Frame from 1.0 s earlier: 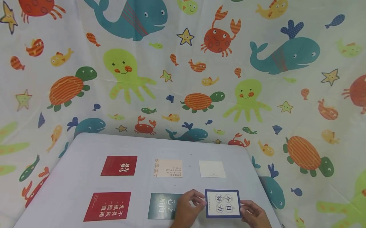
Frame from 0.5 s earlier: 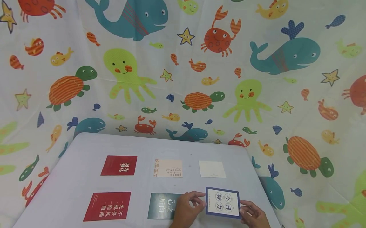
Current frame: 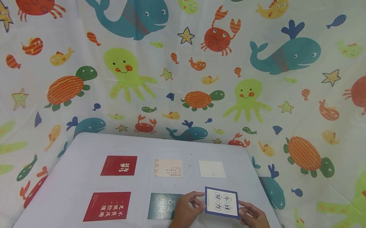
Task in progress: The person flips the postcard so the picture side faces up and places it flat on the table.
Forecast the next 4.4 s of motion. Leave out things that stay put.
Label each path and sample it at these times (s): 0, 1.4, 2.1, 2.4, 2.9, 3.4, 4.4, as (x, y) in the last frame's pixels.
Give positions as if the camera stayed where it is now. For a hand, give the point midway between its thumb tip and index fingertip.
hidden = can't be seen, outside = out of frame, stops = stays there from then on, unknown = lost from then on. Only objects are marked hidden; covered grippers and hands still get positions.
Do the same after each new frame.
blue-bordered postcard: (222, 203) (218, 206) (216, 208) stops
left hand: (203, 202) (200, 207) (199, 211) (199, 211) (199, 212) (199, 210) (197, 198)
right hand: (235, 208) (231, 212) (229, 214) (229, 214) (229, 215) (230, 214) (229, 204)

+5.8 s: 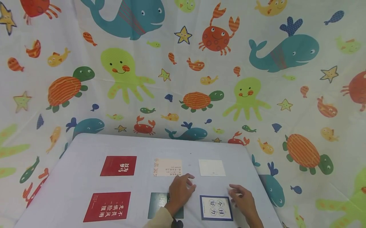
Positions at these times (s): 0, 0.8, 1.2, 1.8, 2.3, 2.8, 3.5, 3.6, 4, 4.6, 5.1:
left hand: (191, 182) (190, 177) (190, 173) (192, 168) (194, 166) (196, 165) stops
right hand: (227, 190) (225, 183) (225, 179) (225, 173) (223, 169) stops

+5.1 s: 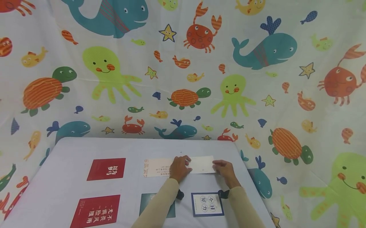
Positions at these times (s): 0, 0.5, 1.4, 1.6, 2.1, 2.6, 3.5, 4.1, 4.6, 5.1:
white postcard with small text: (202, 165) (203, 165) (202, 164) (202, 164) (203, 163) (204, 161) (207, 158) (205, 159) (204, 160) (203, 162)
left hand: (188, 166) (187, 165) (186, 163) (186, 163) (186, 161) (188, 158) (189, 155) (188, 156) (187, 158) (186, 161)
right hand: (211, 165) (212, 166) (213, 164) (213, 164) (214, 163) (215, 162) (216, 161) (217, 160) (215, 162) (214, 163)

